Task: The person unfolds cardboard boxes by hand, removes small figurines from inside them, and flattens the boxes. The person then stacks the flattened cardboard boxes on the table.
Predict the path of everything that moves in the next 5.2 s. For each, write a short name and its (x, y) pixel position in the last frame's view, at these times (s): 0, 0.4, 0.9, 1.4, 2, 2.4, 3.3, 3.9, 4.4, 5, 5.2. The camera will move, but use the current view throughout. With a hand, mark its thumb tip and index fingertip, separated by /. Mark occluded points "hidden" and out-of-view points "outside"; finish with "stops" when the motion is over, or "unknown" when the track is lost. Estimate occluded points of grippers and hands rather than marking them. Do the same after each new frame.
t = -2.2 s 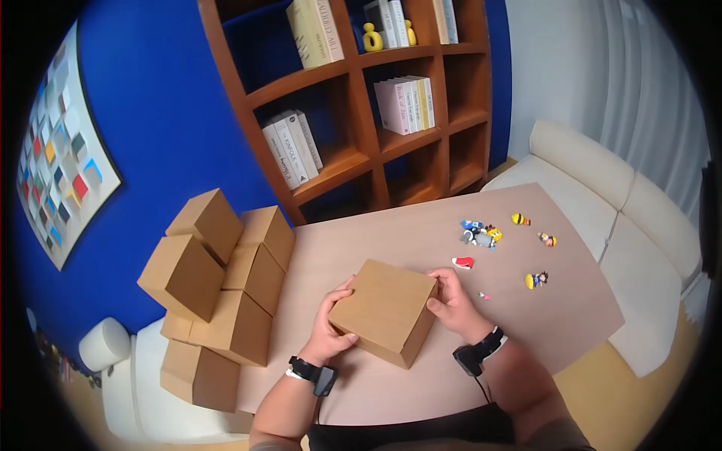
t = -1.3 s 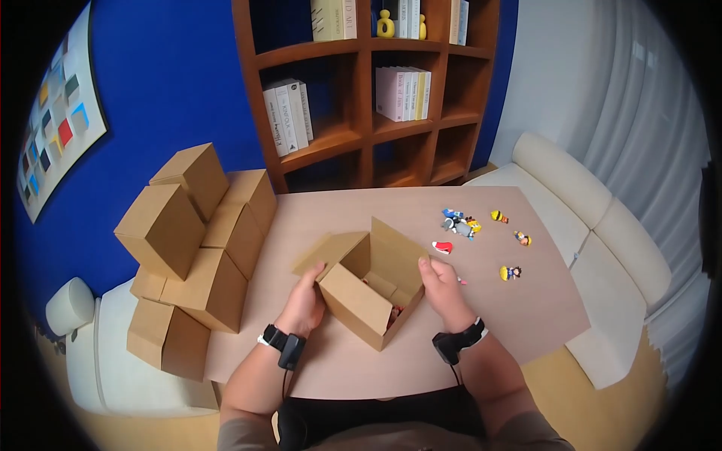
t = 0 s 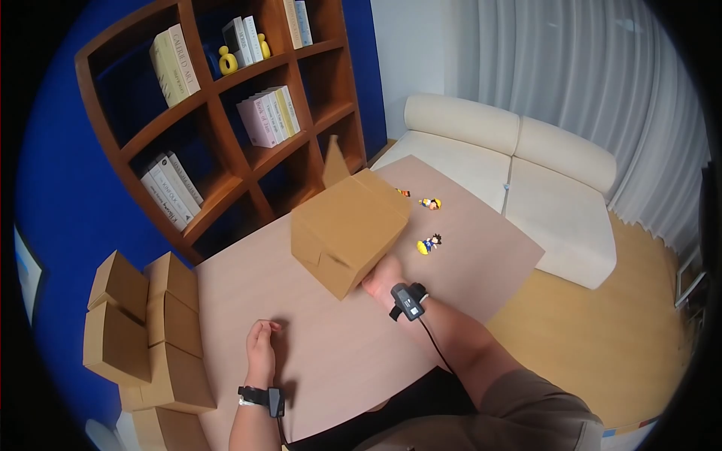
brown cardboard box: (347, 229) (351, 230) (356, 227) (363, 219) (360, 212) (308, 240) (308, 301) (320, 317) (320, 322) (314, 323) (276, 295)
left hand: (266, 323)/(277, 330) (268, 324)/(277, 331) (273, 328)/(279, 332) (277, 329)/(281, 332) (280, 330)/(283, 333) (306, 350)/(252, 306) (310, 362)/(252, 338) (313, 373)/(300, 351) (315, 378)/(302, 359) (311, 380)/(291, 360) (293, 368)/(240, 346)
right hand: (377, 251)/(367, 240) (373, 248)/(361, 239) (383, 248)/(374, 242) (378, 242)/(368, 233) (375, 253)/(375, 252) (355, 262)/(349, 269) (327, 291)/(322, 301) (330, 296)/(323, 298) (330, 300)/(324, 297) (327, 300)/(322, 291) (332, 271)/(334, 258)

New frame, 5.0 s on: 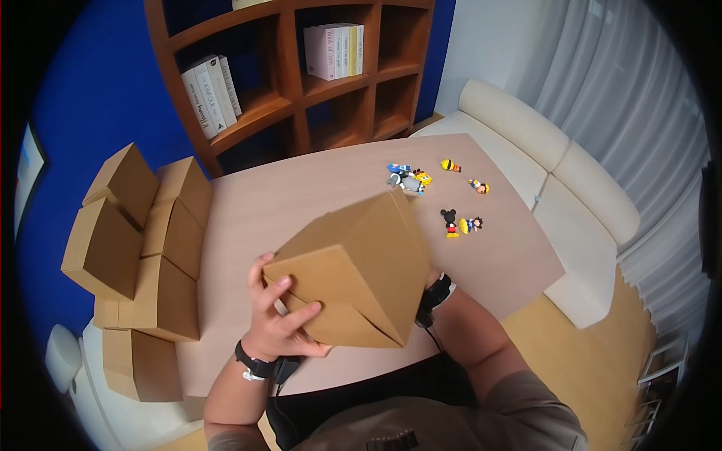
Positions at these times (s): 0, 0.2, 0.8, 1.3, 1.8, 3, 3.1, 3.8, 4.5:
brown cardboard box: (352, 272) (314, 230) (303, 222) (309, 234) (313, 230) (292, 220) (302, 213) (313, 200) (313, 200)
Mickey Mouse figurine: (450, 223) (450, 223) (450, 223) (450, 223) (450, 223) (450, 223) (456, 222) (467, 218) (467, 218)
red and black figurine: hidden hidden (419, 224) (419, 224) (419, 224) (427, 222) (440, 219) (450, 217) (450, 217)
red and white toy piece: hidden hidden (391, 206) (391, 206) (391, 206) (398, 202) (407, 196) (411, 192) (411, 192)
left hand: (331, 335)/(325, 310) (316, 318)/(267, 281) (309, 294)/(269, 249) (295, 268)/(242, 238) (310, 273)/(283, 233) (273, 279)/(262, 249) (279, 275)/(270, 247) (293, 277)/(288, 249) (208, 285)/(194, 251)
right hand: (368, 250)/(362, 239) (377, 221)/(382, 208) (352, 248)/(350, 219) (348, 266)/(358, 219) (345, 289)/(359, 219) (374, 241)/(382, 218) (390, 230)/(398, 210) (361, 250)/(360, 232) (388, 218)/(402, 227)

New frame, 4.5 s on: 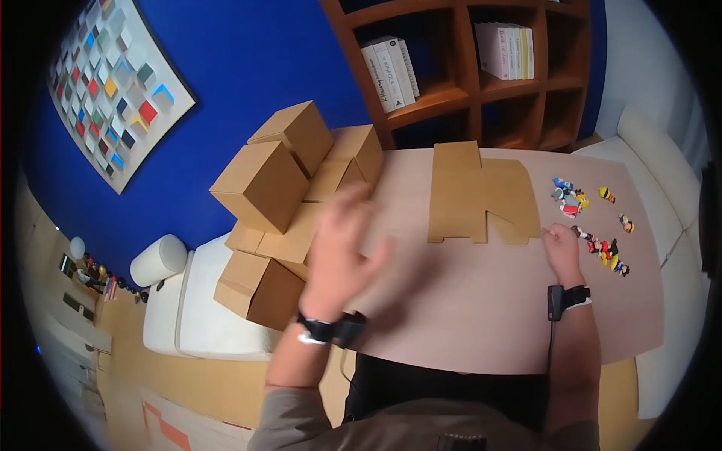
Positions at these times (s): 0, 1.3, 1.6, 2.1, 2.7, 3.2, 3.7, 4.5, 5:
brown cardboard box: (259, 185) (272, 166) (478, 256) (501, 271) (492, 299) (458, 311) (449, 291) (563, 183) (488, 242)
pink and white figurine: hidden hidden hidden hidden (494, 304) (494, 327) hidden hidden hidden
teal figurine: hidden hidden hidden hidden (474, 324) (444, 328) (448, 312) (594, 268) (642, 242)
left hand: (381, 239)/(379, 206) (284, 208)/(223, 161) (450, 319)/(440, 244) (457, 323)/(445, 239) (442, 269)/(455, 233) (403, 254)/(418, 263) (389, 240)/(408, 254) (405, 221)/(416, 237) (455, 264)/(434, 224)
right hand: (545, 230)/(554, 242) (523, 243)/(535, 253) (545, 243)/(521, 222) (550, 266)/(545, 215) (518, 279)/(496, 270) (528, 349)/(526, 306) (494, 313)/(502, 312) (607, 220)/(601, 215) (547, 229)/(542, 216)

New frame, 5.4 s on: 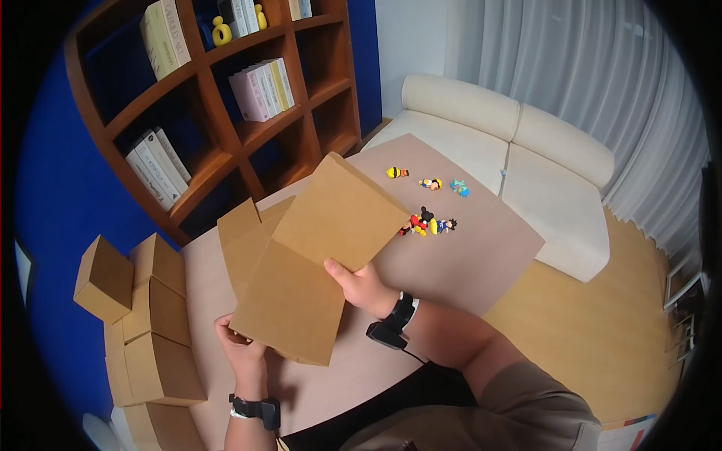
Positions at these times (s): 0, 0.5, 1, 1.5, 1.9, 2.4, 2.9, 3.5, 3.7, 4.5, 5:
brown cardboard box: (293, 293) (298, 300) (294, 304) (309, 287) (310, 301) (301, 307) (300, 311) (306, 324) (308, 326) (261, 264) (264, 258)
left hand: (267, 325)/(236, 312) (278, 336)/(246, 316) (274, 338)/(229, 315) (283, 354)/(253, 303) (271, 352)/(260, 314) (276, 339)/(264, 309) (253, 353)/(271, 330) (238, 343)/(242, 329) (252, 343)/(245, 323) (219, 315)/(212, 305) (261, 314)/(229, 285)
right hand: (328, 262)/(320, 246) (334, 252)/(326, 239) (333, 263)/(326, 249) (357, 231)/(351, 218) (353, 239)/(342, 240) (330, 255)/(322, 255) (314, 283)/(314, 249) (325, 289)/(321, 263) (325, 298)/(320, 279) (335, 273)/(321, 261) (323, 279)/(316, 247)

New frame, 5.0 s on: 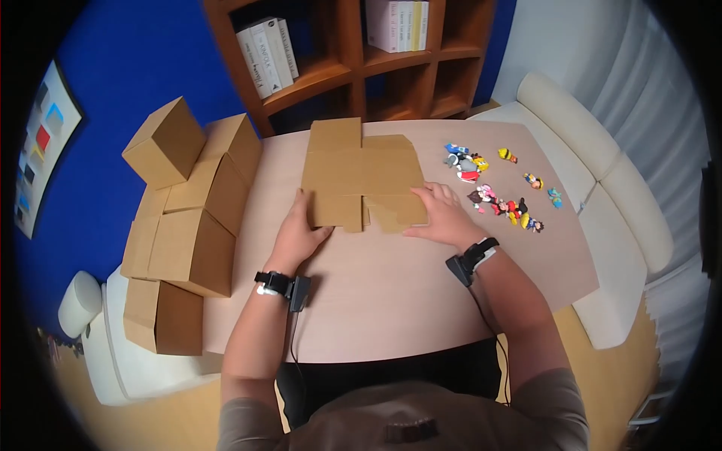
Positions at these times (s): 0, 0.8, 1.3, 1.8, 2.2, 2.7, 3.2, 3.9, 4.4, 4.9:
brown cardboard box: (361, 177) (360, 172) (363, 172) (365, 171) (366, 171) (366, 172) (367, 172) (377, 163) stops
left hand: (334, 231)/(312, 190) (332, 223)/(321, 191) (330, 223)/(322, 194) (328, 224)/(320, 199) (326, 222)/(317, 190) (328, 225)/(323, 195) (326, 223)/(320, 199) (334, 217)/(324, 199) (140, 104)/(116, 110) (149, 142)/(127, 137)
right hand: (412, 222)/(418, 188) (418, 216)/(420, 185) (419, 215)/(421, 185) (419, 216)/(423, 185) (428, 205)/(428, 180) (418, 222)/(422, 182) stops

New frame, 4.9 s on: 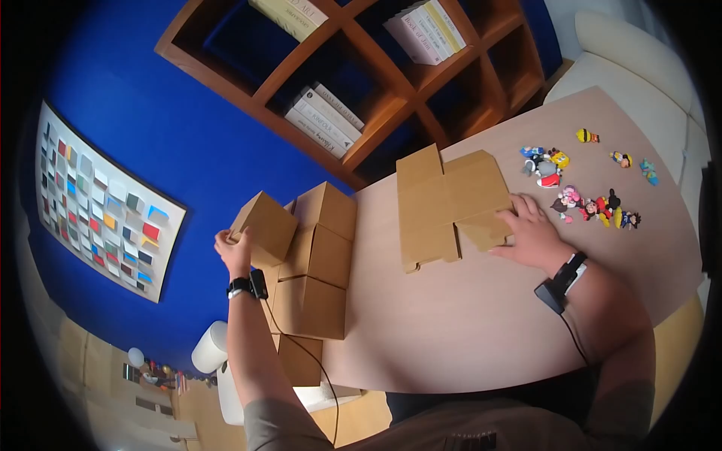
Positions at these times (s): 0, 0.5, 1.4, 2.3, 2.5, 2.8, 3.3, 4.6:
brown cardboard box: (264, 229) (458, 291) (462, 299) (446, 322) (443, 319) (434, 310) (535, 215) (560, 168)
blue multicolored figurine: hidden hidden hidden (477, 314) (474, 313) (466, 306) hidden (555, 255)
left hand: (249, 231)/(228, 230) (423, 357)/(392, 284) (402, 351)/(418, 277) (411, 347)/(397, 348) (404, 344)/(391, 341) (397, 325)/(383, 328) (396, 328)/(380, 308) (440, 321)/(430, 305)
right hand: (497, 250)/(499, 213) (515, 202)/(496, 215) (485, 292)/(482, 252) (496, 419)/(481, 359) (478, 378)/(485, 350) (470, 364)/(472, 350) (591, 212)/(575, 208) (640, 207)/(611, 169)

